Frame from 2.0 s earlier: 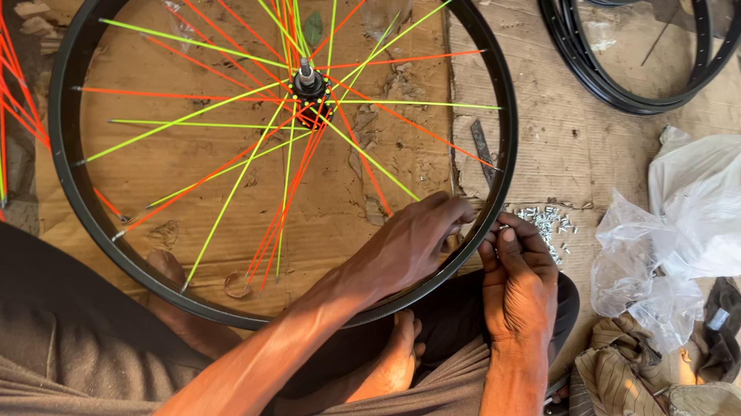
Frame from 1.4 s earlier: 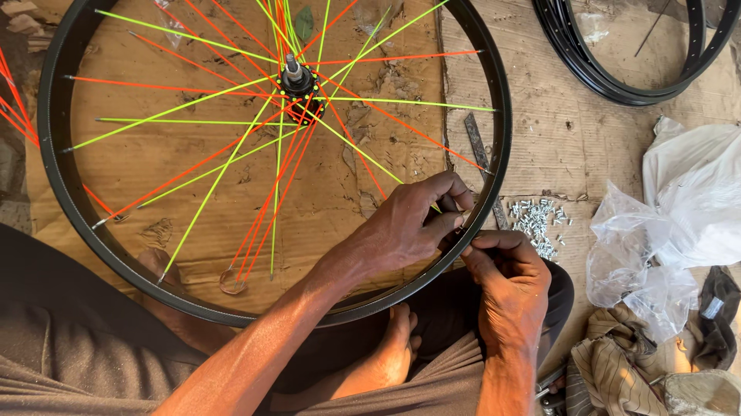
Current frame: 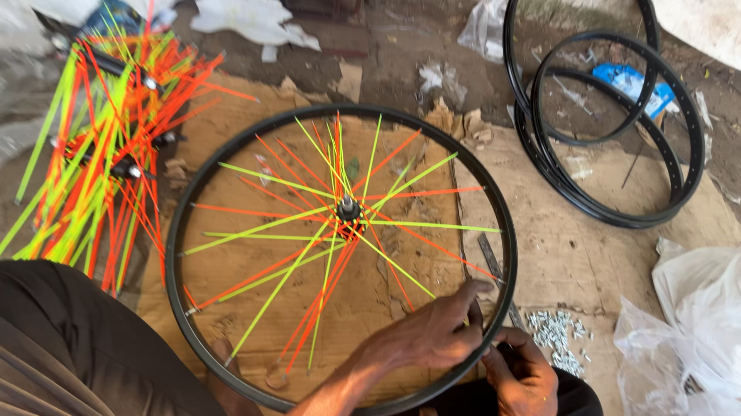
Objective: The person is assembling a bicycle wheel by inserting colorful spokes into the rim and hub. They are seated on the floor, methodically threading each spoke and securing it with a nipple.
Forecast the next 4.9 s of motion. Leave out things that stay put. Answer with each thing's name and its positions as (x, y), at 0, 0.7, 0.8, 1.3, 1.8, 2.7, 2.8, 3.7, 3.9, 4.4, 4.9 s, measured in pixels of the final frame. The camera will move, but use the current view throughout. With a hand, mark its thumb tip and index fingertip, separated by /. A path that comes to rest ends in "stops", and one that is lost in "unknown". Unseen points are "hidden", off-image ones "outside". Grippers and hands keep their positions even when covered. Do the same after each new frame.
bicycle wheel with neon spokes: (345, 229) (357, 228) (358, 225) (340, 232) (350, 225) (346, 226) (345, 227) (350, 225) (351, 220) stops
left hand: (477, 331)/(487, 289) (415, 310)/(414, 264) (405, 320)/(387, 278) (456, 310)/(451, 319) (454, 324)/(443, 327) (464, 319)/(462, 330) (463, 321)/(460, 334) (475, 327)/(464, 324) (473, 331)/(459, 332) (481, 322)/(459, 325) (479, 323)/(461, 324)
right hand: (482, 351)/(489, 336) (496, 340)/(503, 331) (496, 336)/(504, 327) (520, 337)/(521, 328) (495, 356)/(496, 346) (480, 364)/(492, 358) (480, 362)/(493, 358) (484, 343)/(485, 335) (481, 344)/(483, 334) (483, 349)/(487, 338) (477, 348)/(479, 341)

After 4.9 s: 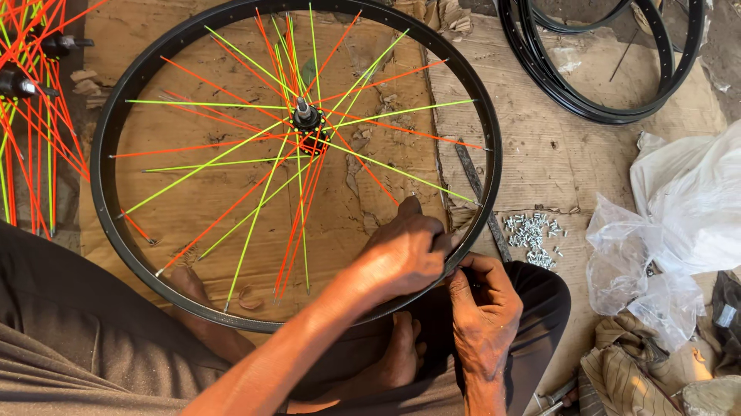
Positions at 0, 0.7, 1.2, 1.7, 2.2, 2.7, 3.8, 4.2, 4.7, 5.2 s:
bicycle wheel with neon spokes: (304, 135) (313, 140) (316, 145) (318, 146) (316, 142) (318, 144) (315, 148) (327, 150) (325, 143) (315, 160)
left hand: (456, 242)/(437, 244) (458, 257)/(449, 249) (302, 178)/(297, 173) (336, 203)/(298, 185) (301, 223)/(277, 153) (328, 183)/(317, 216) (281, 112)/(318, 129) (308, 117)/(324, 127) (293, 109)/(327, 123) (292, 132)/(317, 141)
right hand: (453, 267)/(456, 260) (468, 275)/(474, 265) (481, 273)/(475, 260) (499, 259)/(453, 251) (432, 195)/(416, 199) (366, 132)/(339, 137) (407, 159)/(416, 137) (381, 145)/(344, 172) (356, 124)/(349, 137) (350, 135)/(343, 148)

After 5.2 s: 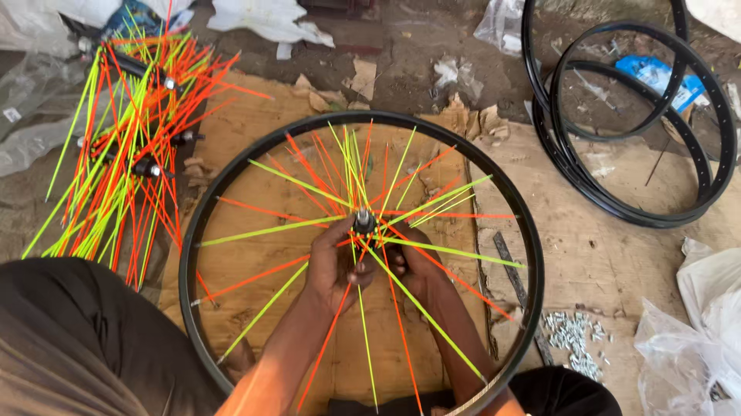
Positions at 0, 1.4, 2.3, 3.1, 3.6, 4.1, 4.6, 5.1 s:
bicycle wheel with neon spokes: (365, 237) (356, 166) (357, 176) stops
left hand: (352, 214)/(370, 222) (362, 200)/(363, 199) (424, 236)/(403, 240) (430, 247)/(433, 230) (458, 270)/(461, 257) (457, 271)/(459, 259) (459, 269)/(460, 256) (464, 260)/(473, 241)
right hand: (393, 218)/(387, 229) (507, 226)/(472, 236) (494, 255)/(487, 235) (494, 282)/(492, 272) (485, 283)/(485, 275) (469, 289)/(474, 285) (470, 279)/(473, 274) (463, 279)/(469, 272)

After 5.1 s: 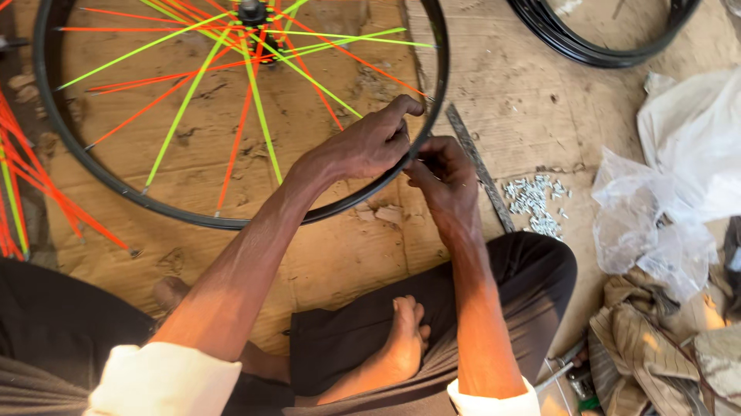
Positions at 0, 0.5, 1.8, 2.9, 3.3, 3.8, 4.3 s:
left hand: (409, 138)/(418, 113) (412, 139)/(417, 110) (401, 137)/(407, 131) (405, 134)/(411, 131) (413, 138)/(415, 127) (430, 141)/(426, 109) (415, 133)/(425, 106)
right hand: (409, 162)/(416, 151) (414, 158)/(416, 154) (585, 149)/(583, 138) (419, 157)/(426, 153) (419, 154)/(421, 147) stops

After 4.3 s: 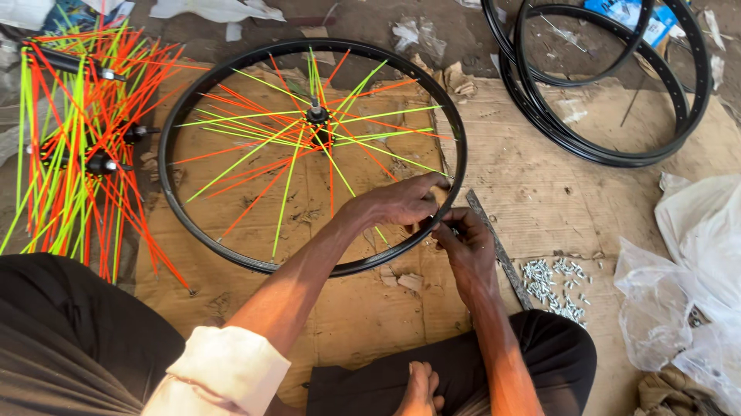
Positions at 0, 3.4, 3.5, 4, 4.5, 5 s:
bicycle wheel with neon spokes: (316, 133) (333, 7) (329, 6) (334, 15) (361, 53) (326, 131)
right hand: (436, 225)/(438, 220) (345, 79)/(344, 41) (344, 78)/(343, 39) (343, 75)/(348, 47) (372, 53)/(377, 67) (330, 125)/(330, 129)

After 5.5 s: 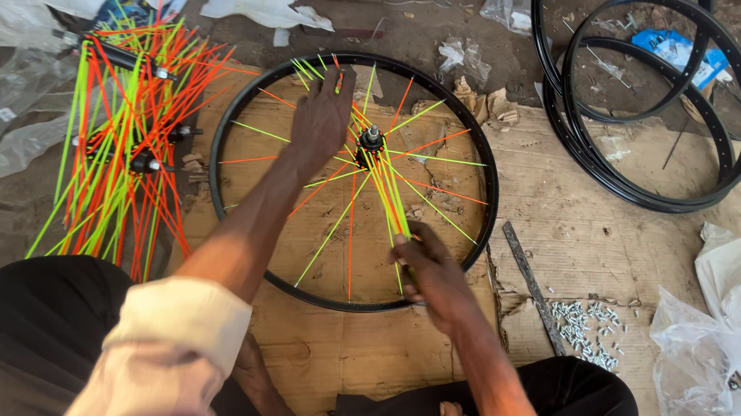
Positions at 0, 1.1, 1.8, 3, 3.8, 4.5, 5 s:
bicycle wheel with neon spokes: (364, 159) (361, 158) (361, 160) (362, 156) (368, 149) (381, 155) (376, 153)
left hand: (338, 120)/(344, 77) (350, 170)/(333, 154) (369, 169)/(371, 184) (385, 198)/(380, 190) (423, 199)/(395, 163) (474, 238)/(471, 232) (480, 256)/(483, 256)
right hand: (397, 243)/(393, 234) (401, 242)/(400, 244) (401, 246)/(394, 240) (467, 218)/(471, 195) (503, 224)/(508, 208) (523, 212)/(517, 200) (520, 216)/(513, 203)

